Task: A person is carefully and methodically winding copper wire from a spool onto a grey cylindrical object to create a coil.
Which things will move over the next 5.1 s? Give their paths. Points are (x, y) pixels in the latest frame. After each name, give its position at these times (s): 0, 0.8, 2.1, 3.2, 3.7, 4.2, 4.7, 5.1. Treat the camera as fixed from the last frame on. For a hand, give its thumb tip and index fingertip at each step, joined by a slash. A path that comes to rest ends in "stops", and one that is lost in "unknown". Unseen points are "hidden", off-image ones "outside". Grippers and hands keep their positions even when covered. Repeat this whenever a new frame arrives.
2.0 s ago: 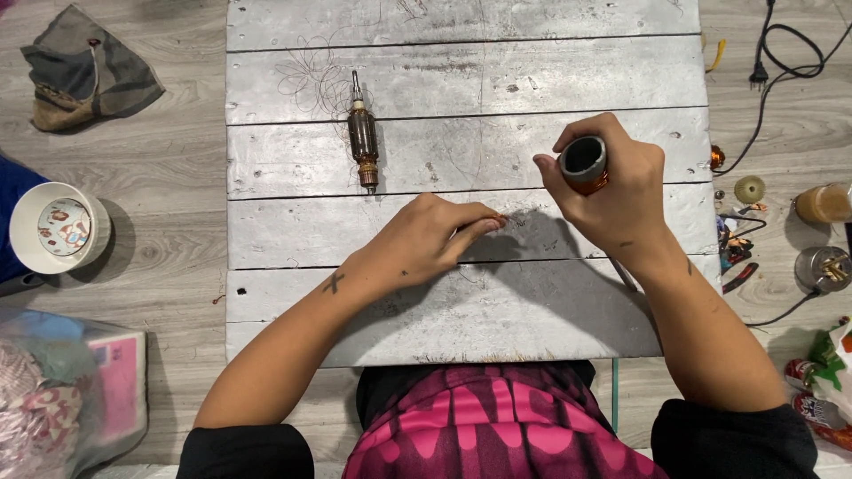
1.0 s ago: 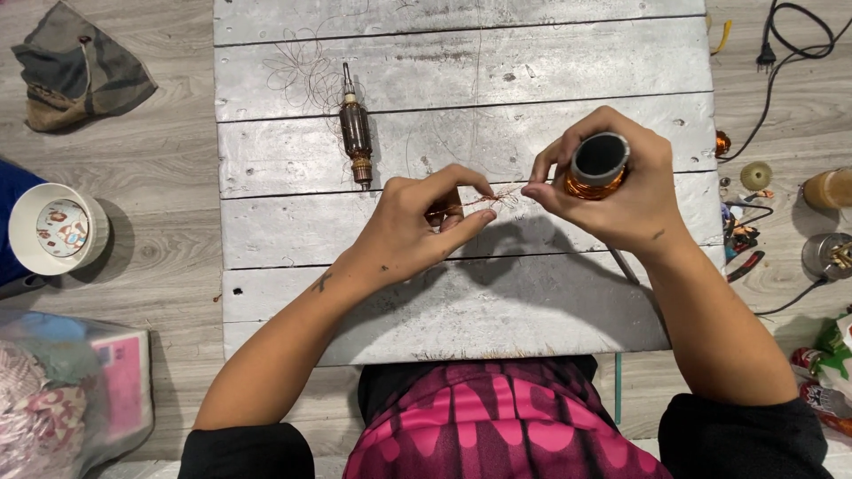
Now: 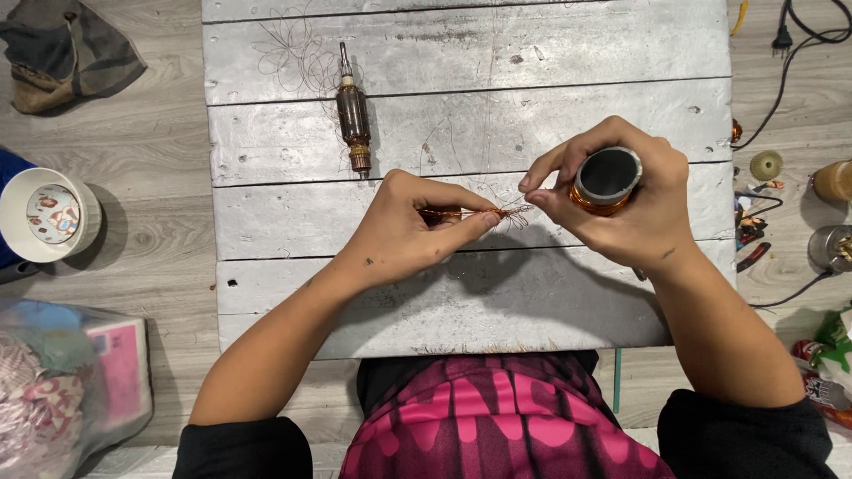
grey tube wound with copper wire: (606, 184) (553, 206) (535, 239) (527, 241) (539, 211) (564, 195) (573, 179) (607, 157)
tangled bundle of thin copper wire: (503, 213) (499, 247) (494, 252) (486, 251) (491, 222) (494, 224) (493, 172) (475, 185)
left hand: (495, 218)/(499, 216) (494, 249)/(506, 254) (486, 250)/(496, 258) (480, 248)/(481, 270) (485, 226)/(491, 228) (482, 228)/(495, 238) (498, 219)/(484, 193) (453, 186)/(454, 200)
right hand: (527, 198)/(564, 177) (507, 231)/(528, 212) (512, 242)/(511, 232) (499, 257)/(506, 244) (498, 237)/(505, 211) (514, 232)/(532, 206) (513, 185)/(534, 176) (545, 161)/(569, 162)

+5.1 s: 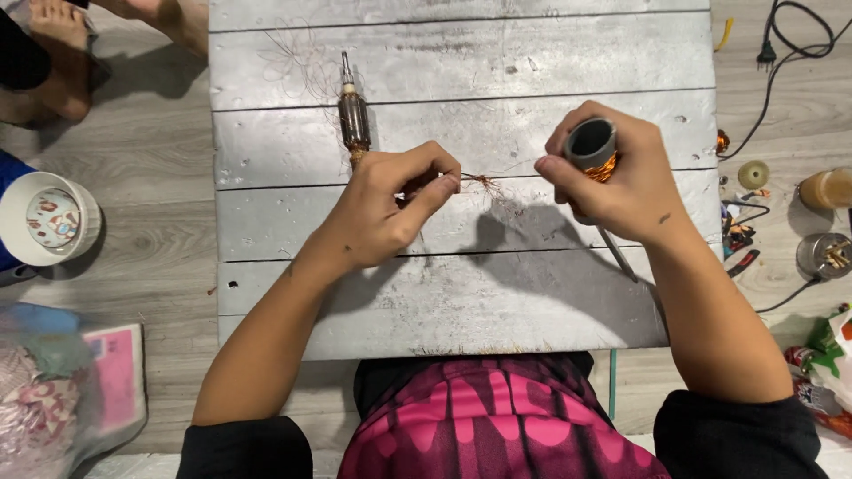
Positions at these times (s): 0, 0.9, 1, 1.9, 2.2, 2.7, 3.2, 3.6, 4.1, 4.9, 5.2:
grey tube wound with copper wire: (594, 150) (503, 197) (507, 202) (543, 245) stops
tangled bundle of thin copper wire: (473, 178) (459, 181) (459, 181) (459, 181) (448, 138) (463, 149) (477, 160) (453, 190) (461, 196) (446, 207) (441, 210)
left hand: (452, 181)/(452, 194) (404, 128)/(384, 108) (408, 156)/(399, 141) (363, 192)/(294, 211) (321, 177)/(253, 216) (325, 137)/(295, 99) (471, 165)/(472, 161) (446, 153)/(444, 159) (443, 158)/(439, 160) (448, 163)/(439, 170) (452, 167)/(444, 175)
right hand: (538, 159)/(560, 160) (486, 207)/(491, 179) (475, 214)/(479, 196) (500, 164)/(505, 162) (508, 116)/(566, 132) (528, 107)/(557, 147) (507, 133)/(495, 149) (504, 164)/(519, 182) (506, 187)/(489, 161) (491, 192)/(486, 184) (486, 191)/(478, 184)

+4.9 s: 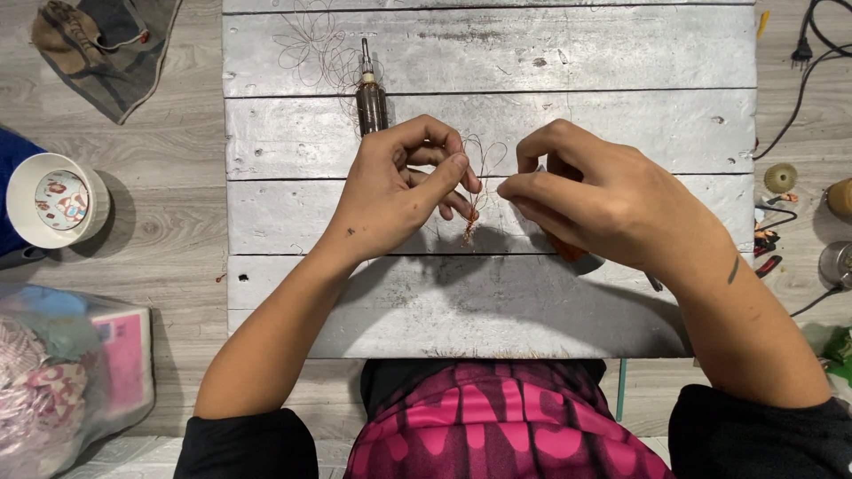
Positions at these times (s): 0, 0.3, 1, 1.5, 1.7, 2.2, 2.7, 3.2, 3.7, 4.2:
tangled bundle of thin copper wire: (474, 210) (469, 214) (468, 219) (482, 195) (484, 196) (459, 214) (464, 193) (484, 175) (472, 172) (484, 184)
left hand: (472, 159)/(463, 167) (477, 164)/(467, 173) (477, 172)/(468, 175) (481, 210)/(466, 179) (482, 215)/(463, 185) (472, 205)/(460, 186) (477, 179)/(472, 163) (475, 195)/(484, 164) (475, 189)/(465, 160) (467, 194)/(469, 191)
right hand: (517, 192)/(512, 184) (512, 191)/(504, 184) (517, 186)/(501, 184) (519, 186)/(498, 183) (517, 192)/(501, 188) (517, 187)/(496, 178) (495, 183)/(507, 183) (498, 176)/(504, 175) stops

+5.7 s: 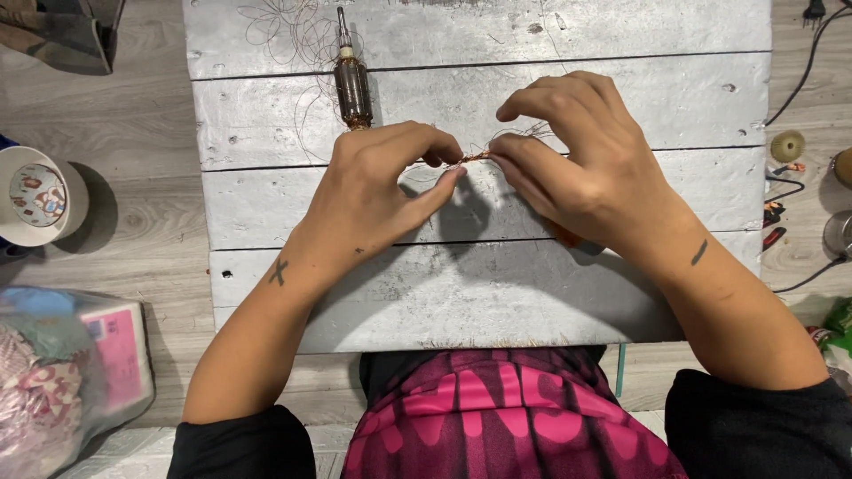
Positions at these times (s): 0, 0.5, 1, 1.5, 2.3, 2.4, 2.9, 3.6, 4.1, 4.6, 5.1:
tangled bundle of thin copper wire: (475, 157) (478, 159) (491, 161) (494, 162) (484, 158) (482, 156) (488, 158) (479, 163) (480, 159) (487, 172) (479, 177)
left hand: (465, 172)/(460, 160) (462, 165)/(461, 166) (472, 168)/(469, 163) (470, 168)/(473, 158) (475, 163)/(475, 164) (470, 163)/(475, 160) (477, 165)/(477, 162) (459, 164)/(468, 157) (455, 168)/(465, 154) (482, 179)/(475, 154) (489, 189)/(483, 163)
right hand: (489, 149)/(506, 140) (490, 154)/(497, 145) (500, 176)/(500, 170) (508, 170)/(510, 178) (486, 157)/(515, 162) (485, 151)/(509, 158) (484, 162)/(504, 150) (492, 155)/(506, 155) (498, 151)/(507, 158) (523, 174)/(511, 177) (497, 194)/(496, 167)

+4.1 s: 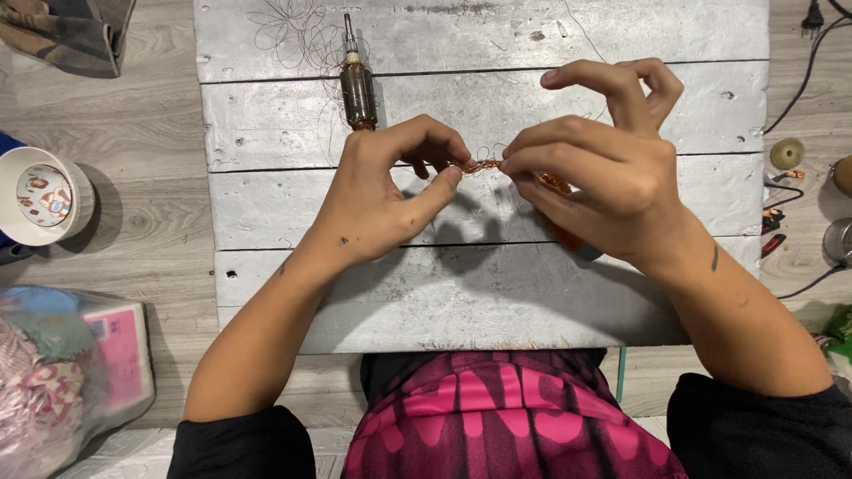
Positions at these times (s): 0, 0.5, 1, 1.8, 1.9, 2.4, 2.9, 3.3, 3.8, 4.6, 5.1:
tangled bundle of thin copper wire: (483, 165) (491, 178) (483, 182) (490, 180) (492, 180) (488, 192) (483, 196) (480, 198) (495, 174) (493, 177) (484, 195)
left hand: (458, 173)/(469, 160) (486, 185)/(479, 160) (492, 195)/(486, 169) (486, 195)/(471, 151) (485, 207)/(478, 146) (474, 188)/(482, 161) (474, 189)/(484, 175) (463, 176)/(463, 174) (459, 171)/(436, 175) (469, 166)/(465, 170) (464, 154)/(463, 157)
right hand: (501, 157)/(510, 164) (526, 180)/(514, 183) (501, 199)/(500, 173) (504, 170)/(512, 175) (505, 171)/(520, 178) (498, 186)/(509, 193) (500, 187)/(501, 192) (501, 195)/(504, 207) (513, 169)/(528, 183) (513, 168)/(527, 186) (528, 186)/(510, 205)

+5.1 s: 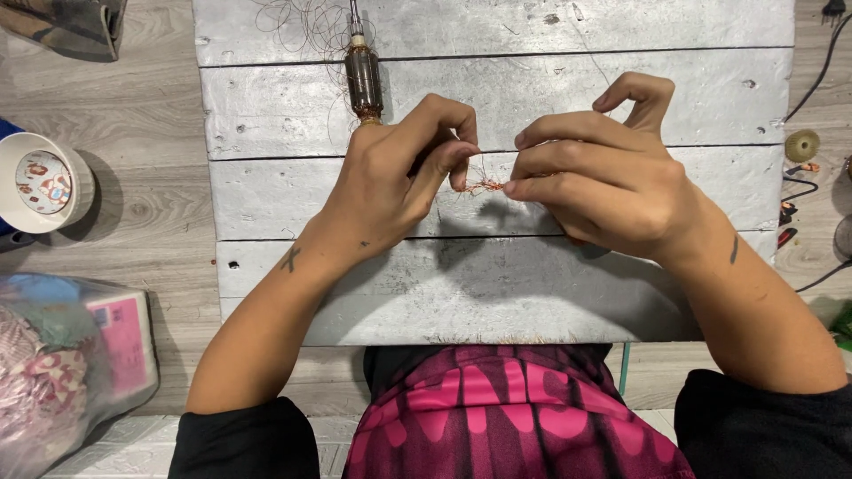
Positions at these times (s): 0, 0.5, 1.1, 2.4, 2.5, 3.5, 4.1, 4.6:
tangled bundle of thin copper wire: (490, 185) (494, 192) (495, 192) (490, 197) (488, 203) (511, 174) (512, 164) (507, 162)
left hand: (470, 141)/(468, 145) (480, 164)/(467, 165) (476, 190)/(479, 185) (473, 182)/(471, 193) (475, 187)/(472, 201) (505, 191)/(477, 179) (492, 200)/(475, 191) (490, 196)/(464, 195)
right hand: (537, 175)/(517, 195) (542, 187)/(517, 201) (535, 187)/(521, 202) (525, 189)/(511, 198) (527, 197)/(509, 202) (522, 163)/(540, 183) (524, 160)/(532, 173) (519, 157)/(529, 170)

